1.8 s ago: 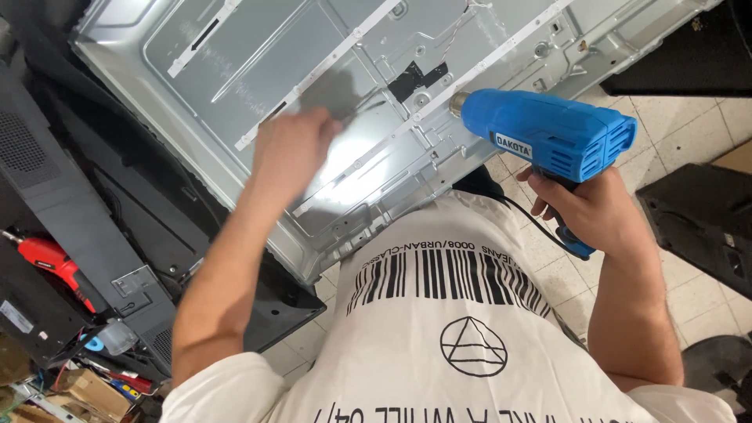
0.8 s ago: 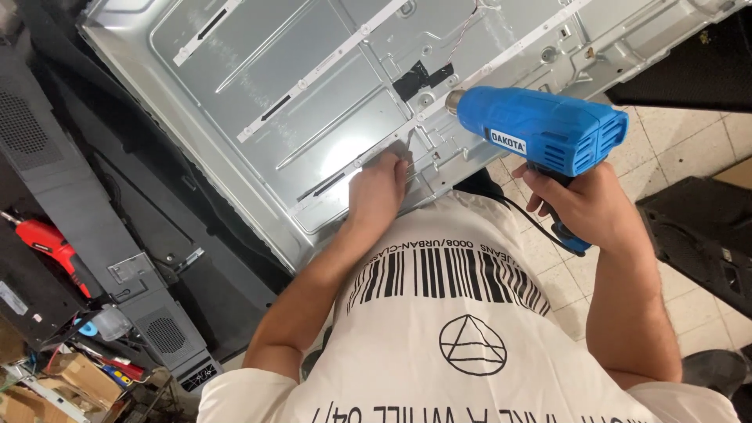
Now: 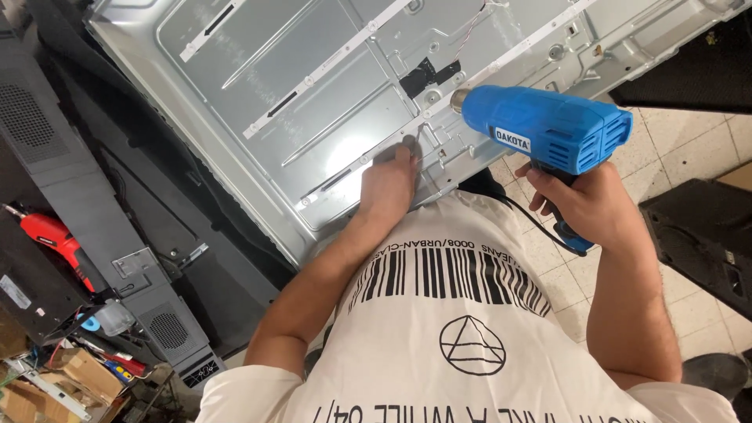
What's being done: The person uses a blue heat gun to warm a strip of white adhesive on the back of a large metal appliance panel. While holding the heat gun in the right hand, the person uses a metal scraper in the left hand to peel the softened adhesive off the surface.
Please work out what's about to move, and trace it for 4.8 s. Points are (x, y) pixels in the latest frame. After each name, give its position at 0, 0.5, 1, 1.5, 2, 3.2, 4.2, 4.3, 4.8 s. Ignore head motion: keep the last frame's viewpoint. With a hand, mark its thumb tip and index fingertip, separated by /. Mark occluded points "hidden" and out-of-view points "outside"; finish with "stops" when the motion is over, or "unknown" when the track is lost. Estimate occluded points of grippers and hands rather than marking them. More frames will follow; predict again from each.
blue heat gun: (546, 129) (549, 134) (554, 131) (571, 132) (610, 118) (640, 84) (632, 78) stops
thin metal scraper: (416, 141) (418, 138) (419, 136) (445, 119) (458, 109) (465, 116) (460, 113) (459, 113) (466, 111)
left hand: (413, 161)/(404, 159) (415, 159)/(405, 155) (417, 159)/(406, 160) (425, 156)/(427, 128) (454, 127)/(445, 125) (455, 138)/(454, 135) (446, 144)/(454, 139) (447, 146)/(454, 135) (441, 152)/(456, 139)
right hand: (532, 171)/(524, 176) (535, 173)/(525, 179) (538, 171)/(528, 178) (551, 174)/(543, 176) (586, 160)/(574, 163) (620, 127)/(606, 133) (611, 122)/(596, 130) stops

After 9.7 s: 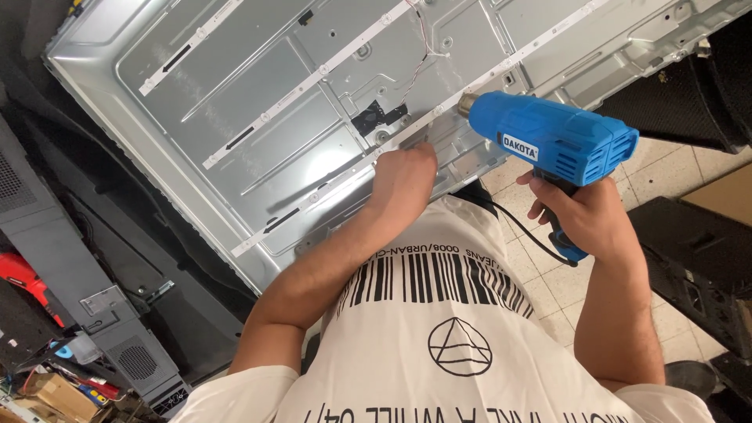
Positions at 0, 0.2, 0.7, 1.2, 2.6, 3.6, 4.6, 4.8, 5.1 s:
blue heat gun: (552, 139) (552, 138) (553, 140) (556, 141) (634, 113) (655, 90) (650, 83) stops
thin metal scraper: (428, 137) (428, 137) (427, 140) (448, 127) (469, 107) (471, 106) (479, 101) stops
left hand: (406, 175)/(419, 172) (406, 176)/(419, 169) (412, 173)/(421, 155) (428, 159)/(439, 147) (454, 139)/(464, 107) (451, 146)/(464, 107) (458, 144)/(467, 116) (455, 145)/(466, 110) (459, 145)/(468, 108)
right hand: (534, 178)/(523, 183) (534, 179)/(523, 183) (533, 181)/(523, 184) (536, 182)/(526, 186) (611, 157)/(593, 159) (627, 135)/(611, 140) (621, 129)/(614, 139) (622, 130)/(606, 134) (619, 130)/(605, 138)

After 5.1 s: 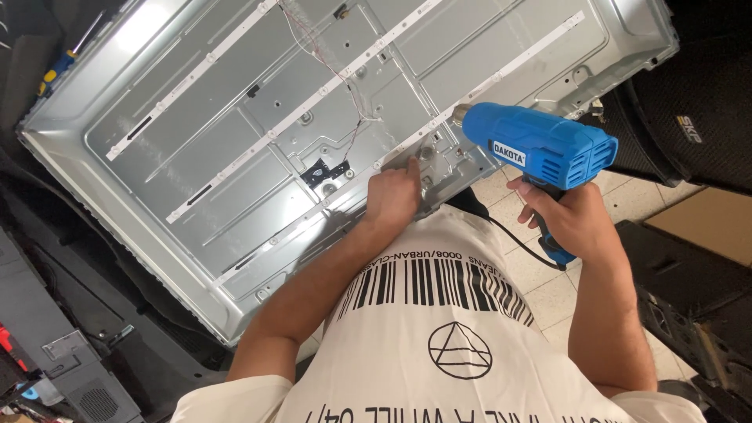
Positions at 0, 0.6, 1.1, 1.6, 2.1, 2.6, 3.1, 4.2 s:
blue heat gun: (539, 147) (537, 147) (540, 146) (544, 143) (563, 143) (588, 133) (600, 120) (606, 123)
thin metal scraper: (418, 152) (418, 148) (419, 150) (433, 141) (434, 141) (462, 116) (466, 112) (473, 108)
left hand: (405, 190)/(411, 156) (405, 186)/(411, 156) (407, 182)/(413, 184) (414, 177)/(426, 183) (411, 186)/(424, 150) (444, 157)/(455, 121) (444, 151)/(452, 124) (446, 141)/(458, 151)
right hand: (519, 185)/(512, 191) (519, 185)/(509, 189) (520, 183)/(512, 185) (526, 182)/(515, 186) (541, 182)/(529, 183) (565, 171)/(552, 170) (575, 161)/(565, 157) (578, 162)/(574, 153)

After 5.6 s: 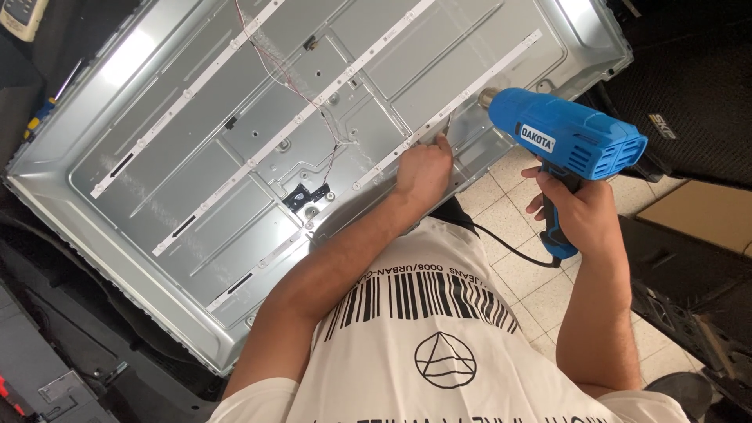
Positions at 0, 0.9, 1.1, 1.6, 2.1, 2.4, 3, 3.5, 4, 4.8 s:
left hand: (428, 168)/(439, 136) (430, 166)/(439, 138) (431, 167)/(440, 137) (432, 161)/(442, 164) (425, 161)/(442, 166) (435, 167)/(438, 135) (427, 164)/(441, 165) (421, 160)/(440, 161) (434, 165)/(439, 136) (424, 154)/(440, 158)

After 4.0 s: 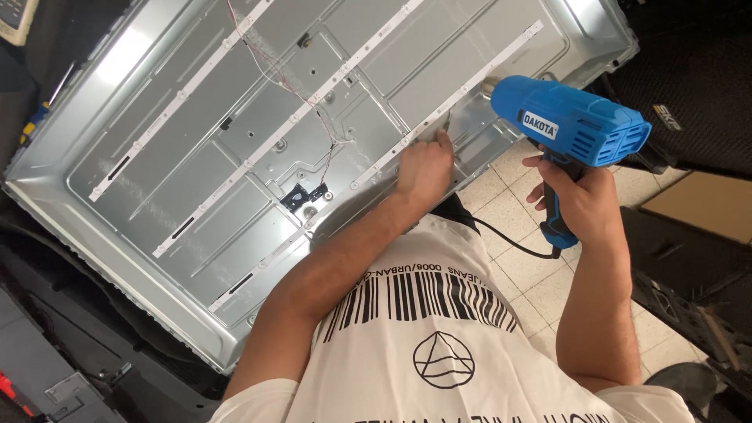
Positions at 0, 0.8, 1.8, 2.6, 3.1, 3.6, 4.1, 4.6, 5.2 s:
blue heat gun: (568, 121) (570, 121) (569, 123) (571, 127) (573, 127) (574, 126) (600, 127) (647, 99) (636, 91)
thin metal scraper: (447, 125) (449, 113) (448, 107) (453, 116) (457, 108) (465, 101) (482, 82) (496, 77) (496, 78)
long white adhesive strip: (355, 183) (356, 183) (357, 183) (355, 182) (356, 182) (354, 181) (342, 195) stops
left hand: (433, 162)/(438, 133) (422, 151)/(438, 156) (419, 150)/(435, 141) (432, 150)/(442, 149) (423, 151)/(442, 151) (437, 145)/(454, 150) (460, 118)/(468, 97) (485, 117)/(487, 92) (485, 112)/(486, 86)
right hand: (545, 162)/(542, 152) (547, 162)/(542, 154) (547, 163)/(542, 154) (547, 167)/(543, 159) (549, 167)/(545, 159) (552, 165)/(546, 154) (572, 168)/(568, 155) (608, 140)/(599, 133) (601, 133)/(592, 126)

